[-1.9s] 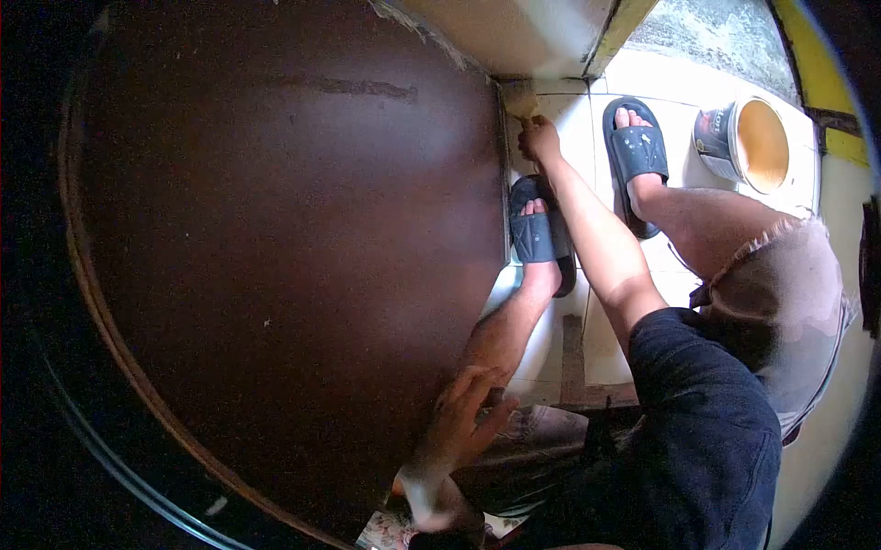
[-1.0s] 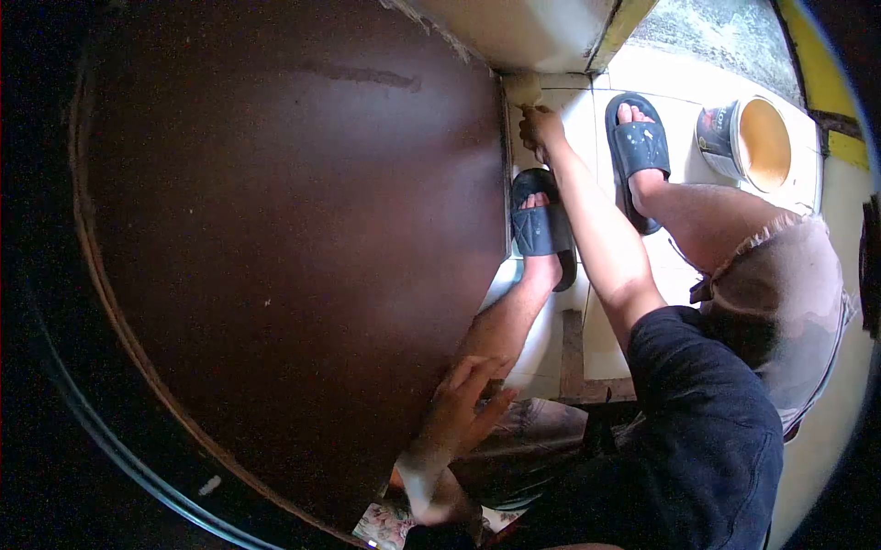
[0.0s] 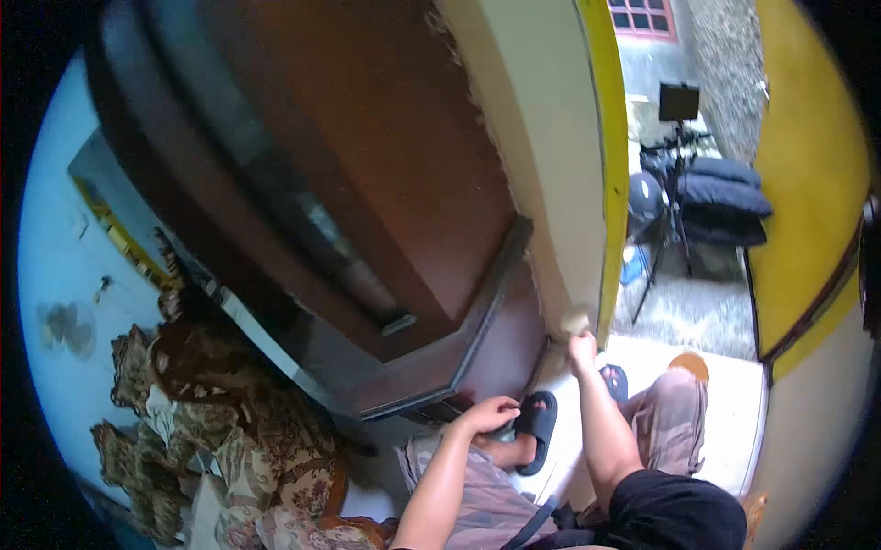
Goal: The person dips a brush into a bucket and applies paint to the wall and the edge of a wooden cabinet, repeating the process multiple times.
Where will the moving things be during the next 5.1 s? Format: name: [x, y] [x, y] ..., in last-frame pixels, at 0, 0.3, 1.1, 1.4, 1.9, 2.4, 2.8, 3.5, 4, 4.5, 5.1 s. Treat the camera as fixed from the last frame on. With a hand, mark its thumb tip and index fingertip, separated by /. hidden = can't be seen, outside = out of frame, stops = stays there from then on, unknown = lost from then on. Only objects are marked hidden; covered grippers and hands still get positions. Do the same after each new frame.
paint-covered flat paintbrush: [577, 327] [583, 356] [591, 342] [586, 350] [567, 363] [569, 367] [560, 361] [554, 359] [552, 362] [553, 335] [544, 283]
left hand: [519, 412]/[519, 406] [524, 411]/[523, 400] [551, 434]/[542, 429] [547, 415]/[542, 410] [543, 411]/[537, 415] [526, 419]/[511, 419] [520, 421]/[508, 419] [523, 429]/[515, 429] [524, 431]/[516, 428] [525, 425]/[518, 423] [527, 419]/[521, 415]
right hand: [573, 333]/[573, 337] [580, 354]/[589, 361] [593, 354]/[597, 350] [584, 365]/[598, 359] [565, 371]/[579, 371] [567, 372]/[562, 378] [559, 364]/[553, 367] [548, 362]/[545, 366] [547, 367]/[542, 371] [551, 335]/[549, 342] [540, 293]/[534, 298]

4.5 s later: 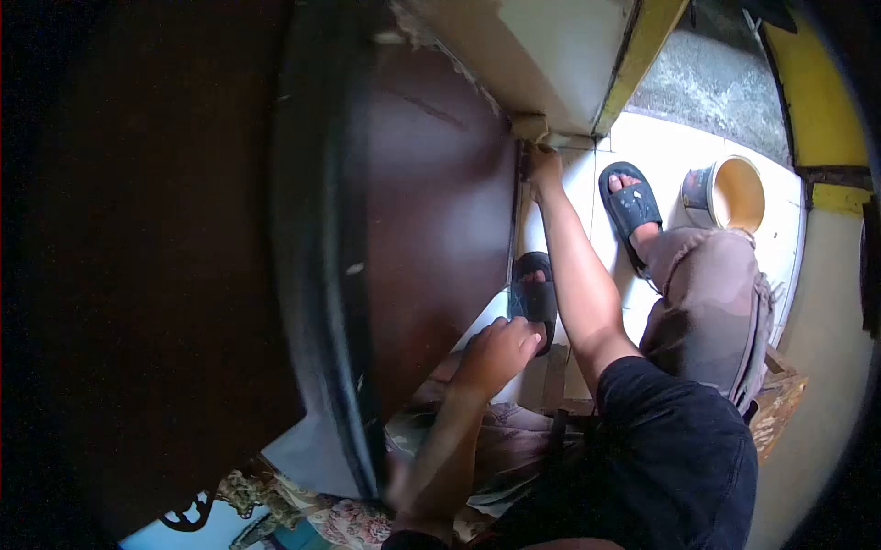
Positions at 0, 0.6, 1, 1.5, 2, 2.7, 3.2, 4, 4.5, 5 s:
paint-covered flat paintbrush: [533, 136] [492, 84] [496, 49] [515, 97] [471, 48] [564, 178] [547, 171] [559, 158] [556, 146] [557, 133]
left hand: [535, 339]/[523, 328] [535, 325]/[524, 309] [534, 315]/[518, 304] [541, 313]/[525, 312] [528, 319]/[515, 310] [521, 323]/[508, 310] [528, 334]/[513, 317] stops
right hand: [529, 139]/[529, 145] [490, 109]/[479, 122] [489, 92]/[473, 99] [515, 117]/[511, 116] [463, 80]/[456, 80] [561, 188]/[553, 199] [543, 178]/[546, 184] [551, 162]/[549, 172] [551, 158]/[550, 160] [551, 153]/[550, 157]

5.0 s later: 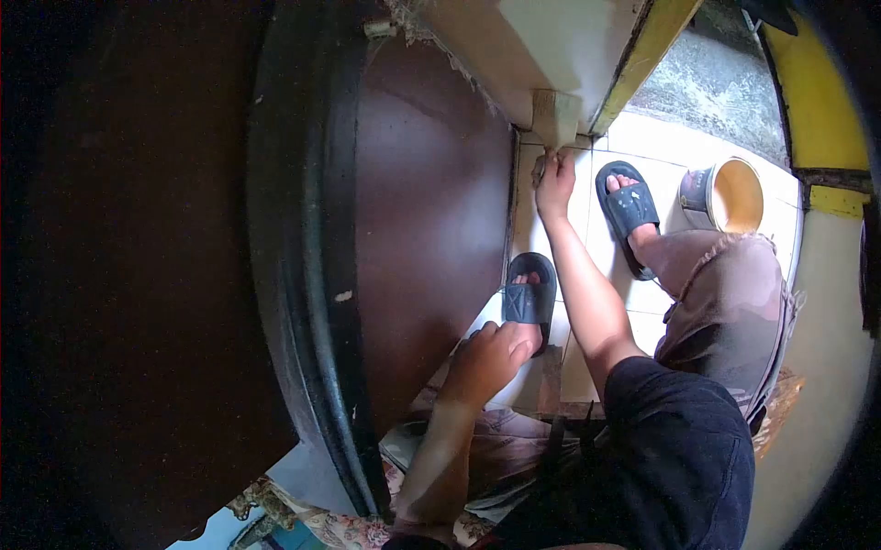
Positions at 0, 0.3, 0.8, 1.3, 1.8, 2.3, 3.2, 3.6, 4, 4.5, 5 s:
paint-covered flat paintbrush: [556, 132] [553, 157] [534, 153] [537, 134] [505, 65] [625, 175] [704, 337] [669, 318] [649, 293] [667, 314] [638, 291]
left hand: [523, 347]/[511, 329] [524, 346]/[513, 332] [527, 351]/[515, 335] [528, 354]/[514, 334] [526, 345]/[511, 324] [529, 346]/[518, 335] [527, 365]/[519, 347] outside unknown
right hand: [549, 152]/[549, 156] [553, 167]/[554, 164] [531, 162]/[532, 165] [530, 142]/[531, 146] [499, 112]/[499, 102] [615, 186]/[613, 202] [705, 368]/[696, 358] [679, 347]/[674, 337] [670, 324]/[673, 285] [680, 345]/[673, 330] [649, 322]/[649, 315]

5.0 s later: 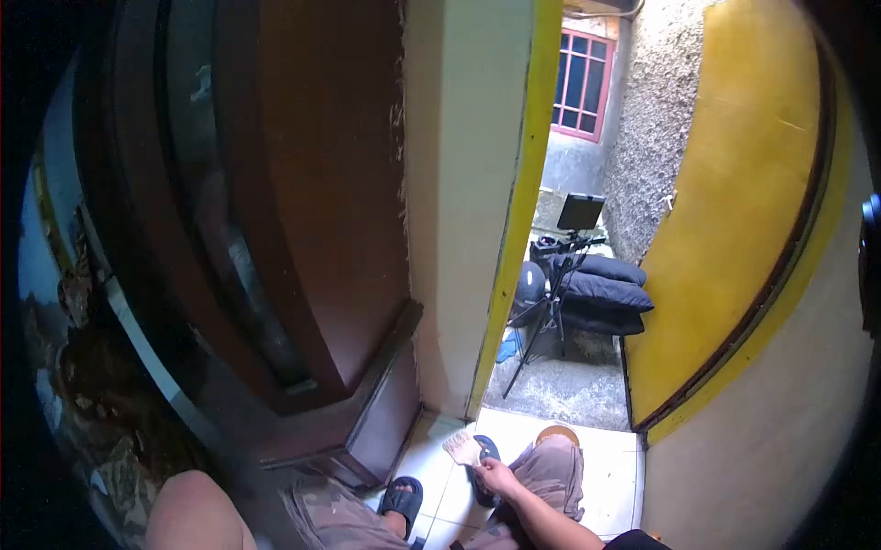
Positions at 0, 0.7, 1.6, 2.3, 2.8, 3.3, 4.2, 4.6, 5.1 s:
paint-covered flat paintbrush: [467, 454] [461, 463] hidden [455, 477] [445, 482] [440, 483] [443, 484] [486, 440] [539, 403]

